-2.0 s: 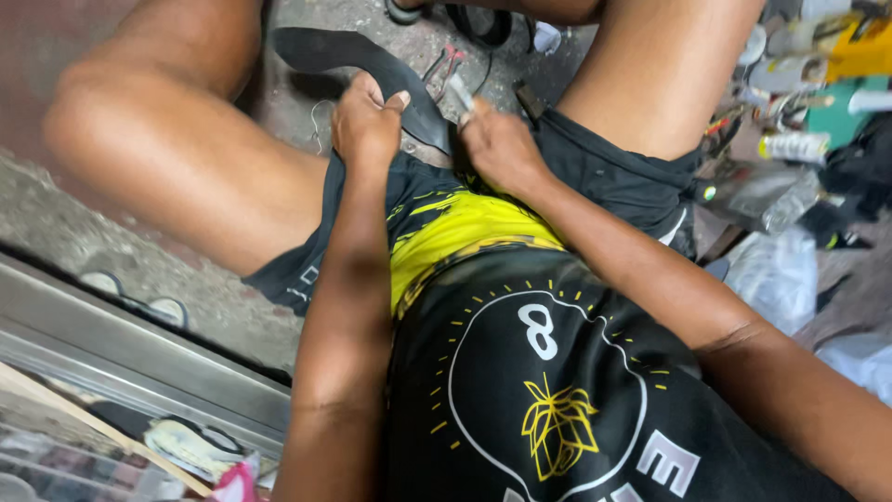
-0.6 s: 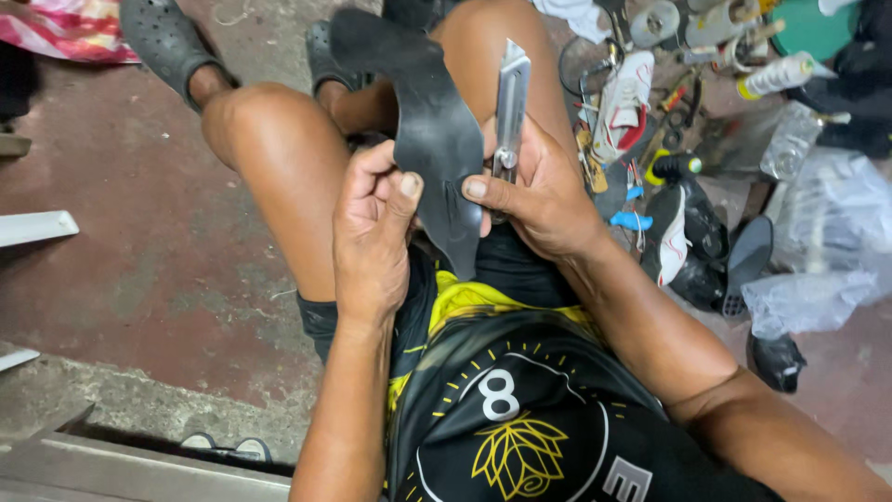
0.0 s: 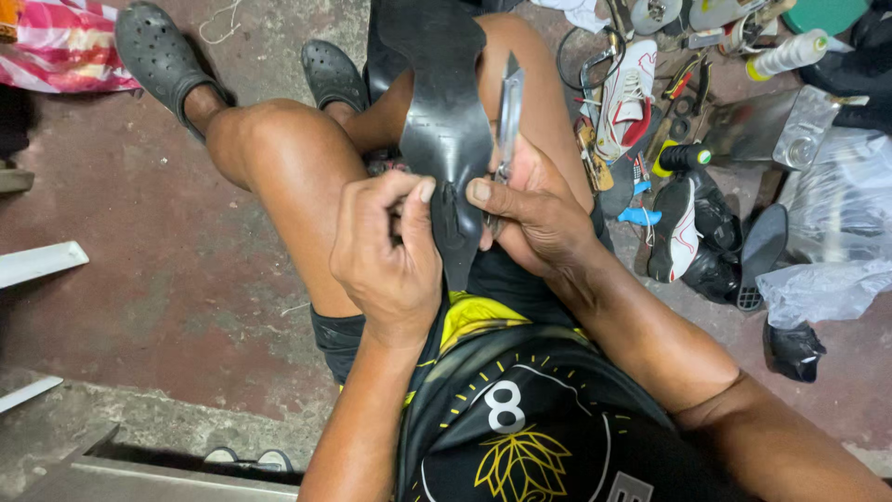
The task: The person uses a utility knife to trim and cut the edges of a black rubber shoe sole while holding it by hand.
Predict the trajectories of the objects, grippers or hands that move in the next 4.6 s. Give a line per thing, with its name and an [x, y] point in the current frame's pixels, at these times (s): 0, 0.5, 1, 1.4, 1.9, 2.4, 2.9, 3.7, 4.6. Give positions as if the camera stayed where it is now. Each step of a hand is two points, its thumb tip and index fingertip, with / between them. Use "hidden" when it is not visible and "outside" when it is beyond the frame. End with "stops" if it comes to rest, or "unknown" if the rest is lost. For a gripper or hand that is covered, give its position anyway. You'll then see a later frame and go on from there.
black rubber sole piece: [446, 123] [491, 84] [472, 72] [493, 66] [487, 76] [495, 80] [498, 77] [415, 133] [386, 126]
metal utility knife: [506, 137] [543, 90] [529, 103] [535, 94] [555, 85] [571, 85] [591, 86] [499, 115] [475, 104]
left hand: [424, 181]/[413, 179] [468, 164]/[460, 132] [466, 165]/[452, 146] [470, 157]/[459, 144] [467, 116]/[475, 116] [479, 134]/[484, 120] [504, 152]/[496, 114] [412, 170]/[422, 144] [417, 193]/[422, 164]
right hand: [477, 187]/[461, 126] [491, 154]/[505, 114] [483, 158]/[506, 137] [486, 149]/[514, 128] [509, 131]/[539, 104] [524, 133]/[542, 118] [537, 141]/[558, 121] [459, 174]/[478, 147] [444, 168]/[451, 143]

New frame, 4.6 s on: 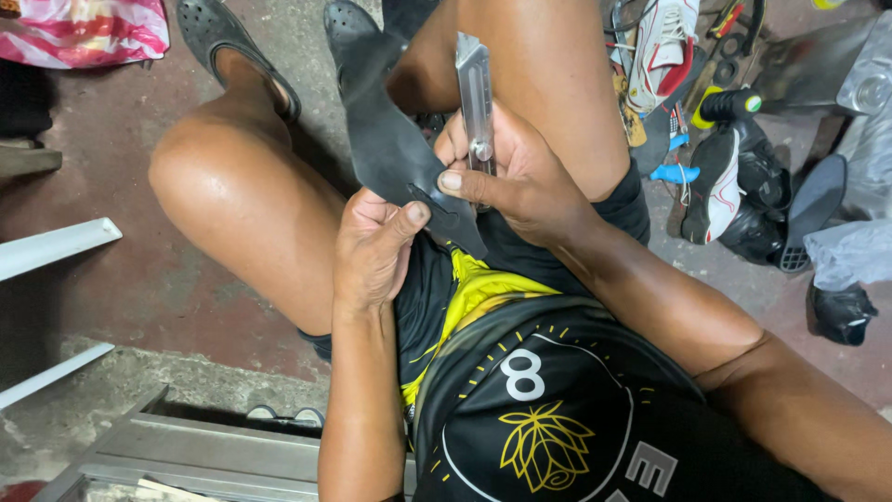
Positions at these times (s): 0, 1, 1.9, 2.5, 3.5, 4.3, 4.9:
black rubber sole piece: [385, 139] [337, 209] [327, 195] [328, 192] [336, 185] stops
metal utility knife: [477, 112] [396, 220] [390, 216] [390, 216] [400, 215] [395, 211] [393, 212]
left hand: [420, 207]/[426, 173] [349, 222]/[347, 224] [361, 213]/[354, 218] [364, 208]/[354, 218] [371, 198]/[359, 213] [369, 192]/[359, 210] [366, 196]/[353, 215]
right hand: [446, 181]/[453, 154] [406, 233]/[414, 228] [403, 227]/[404, 211] [400, 226]/[407, 214] [417, 236]/[425, 220] [405, 220]/[410, 210] [404, 224]/[413, 213]

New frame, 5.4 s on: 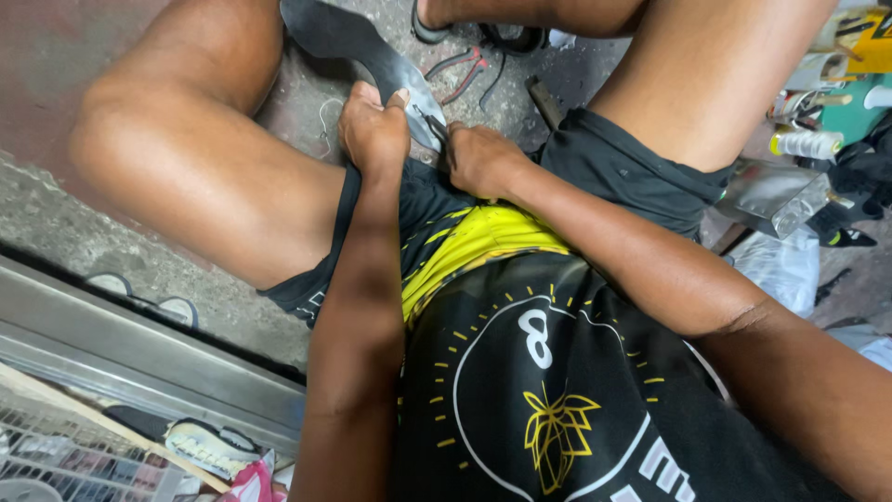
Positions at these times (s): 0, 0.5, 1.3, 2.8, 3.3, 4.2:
black rubber sole piece: [376, 59] [380, 45] [549, 40] outside outside outside
metal utility knife: [438, 132] [490, 98] [790, 43] outside outside [622, 147]
left hand: [404, 93]/[379, 103] [400, 78]/[373, 91] [541, 116]/[534, 69] [810, 21]/outside [861, 15]/[838, 42] outside
right hand: [453, 163]/[458, 148] [476, 120]/[481, 112] [587, 112]/[585, 83] [839, 35]/[850, 38] [876, 67]/outside [569, 168]/[567, 170]

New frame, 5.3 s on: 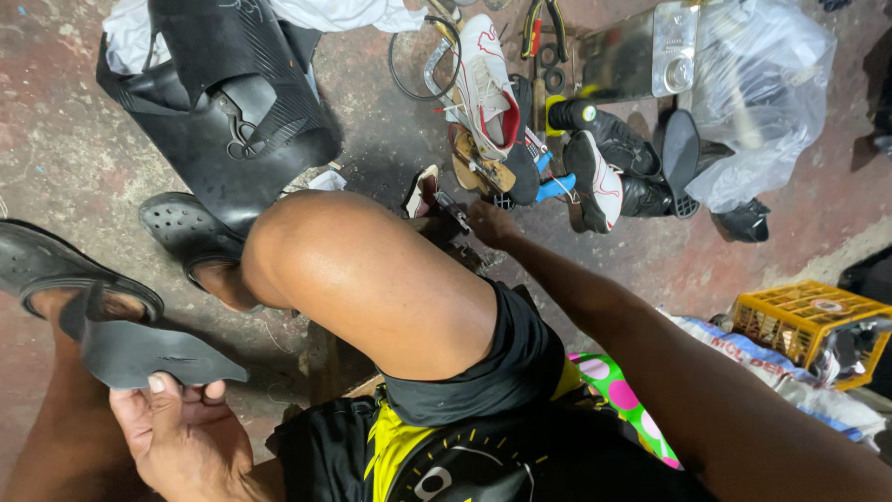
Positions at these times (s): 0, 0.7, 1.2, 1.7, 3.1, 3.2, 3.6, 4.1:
black rubber sole piece: [146, 351] [156, 347] [145, 353] [149, 353] [222, 374] [225, 376] [310, 350] [329, 328]
tan wooden brush: [479, 163] [477, 155] [461, 141] stops
left hand: [156, 375]/[139, 354] [163, 369]/[149, 350] [152, 372]/[140, 357] [148, 375]/[142, 357] [309, 421]/[262, 384] [307, 425]/[274, 384] [337, 374]/[335, 338] [341, 359]/[354, 329]
right hand: [463, 216]/[466, 212] [495, 176]/[480, 188] [464, 184]/[464, 186] [459, 174]/[466, 176] [350, 395]/[355, 372] [351, 399]/[364, 375] [376, 359]/[371, 371] [372, 307]/[354, 321]

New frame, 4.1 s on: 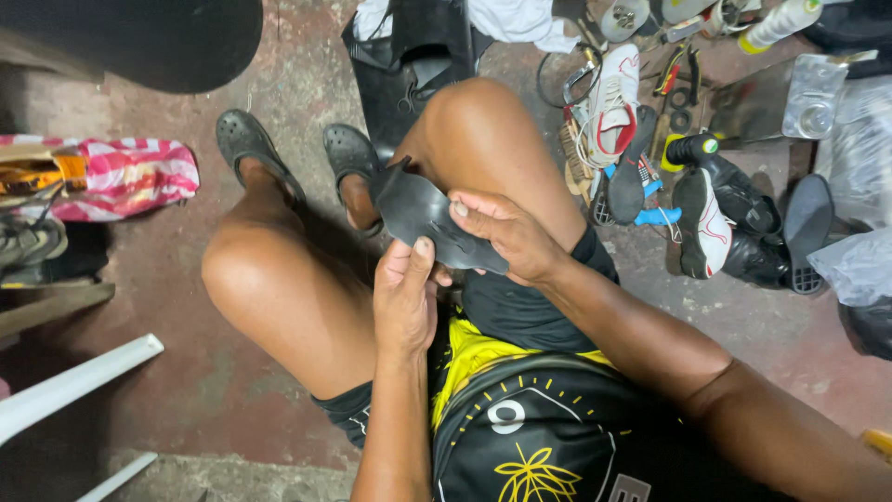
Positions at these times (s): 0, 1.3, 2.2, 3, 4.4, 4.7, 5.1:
black rubber sole piece: [422, 215] [414, 203] [388, 213] [406, 197] [412, 218] [423, 227] [375, 243]
left hand: [422, 240]/[439, 227] [435, 244]/[434, 235] [440, 263]/[441, 260] [418, 241]/[433, 226] [439, 243]/[441, 232] [434, 251]/[443, 238] [392, 281]/[407, 264]
right hand: [460, 210]/[441, 221] [438, 208]/[434, 219] [438, 225]/[433, 231] [442, 216]/[438, 217] [450, 213]/[443, 218] [453, 217]/[446, 219] [414, 242]/[410, 248]

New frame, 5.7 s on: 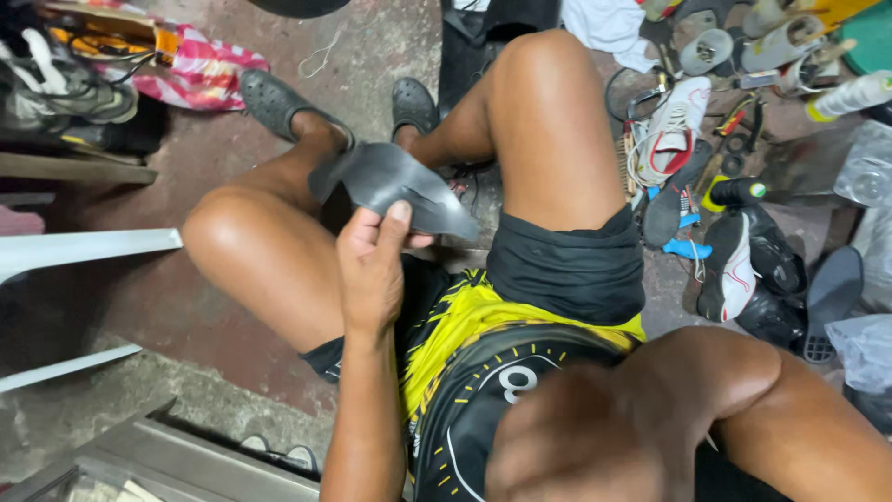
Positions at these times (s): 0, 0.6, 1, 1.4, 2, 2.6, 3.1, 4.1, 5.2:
black rubber sole piece: [390, 184] [359, 169] [399, 156] [429, 160] [364, 197] [355, 206] [348, 202] [359, 210] [364, 209]
metal utility knife: hidden hidden hidden hidden [602, 202] [657, 138] [728, 53] [415, 234] [415, 234]
left hand: [403, 199]/[419, 193] [384, 200]/[394, 191] [427, 205]/[433, 199] [422, 191]/[438, 181] [370, 211]/[360, 186] [378, 227]/[374, 227] [386, 228]/[382, 241] [392, 233]/[389, 232] [392, 230]/[389, 235]
right hand: [466, 355]/[447, 332] [514, 326]/[507, 305] [461, 174]/[456, 171] [460, 164]/[448, 172] [608, 184]/[607, 186] [594, 160]/[609, 159] [750, 62]/[727, 90] [422, 246]/[424, 235] [436, 253]/[434, 232]

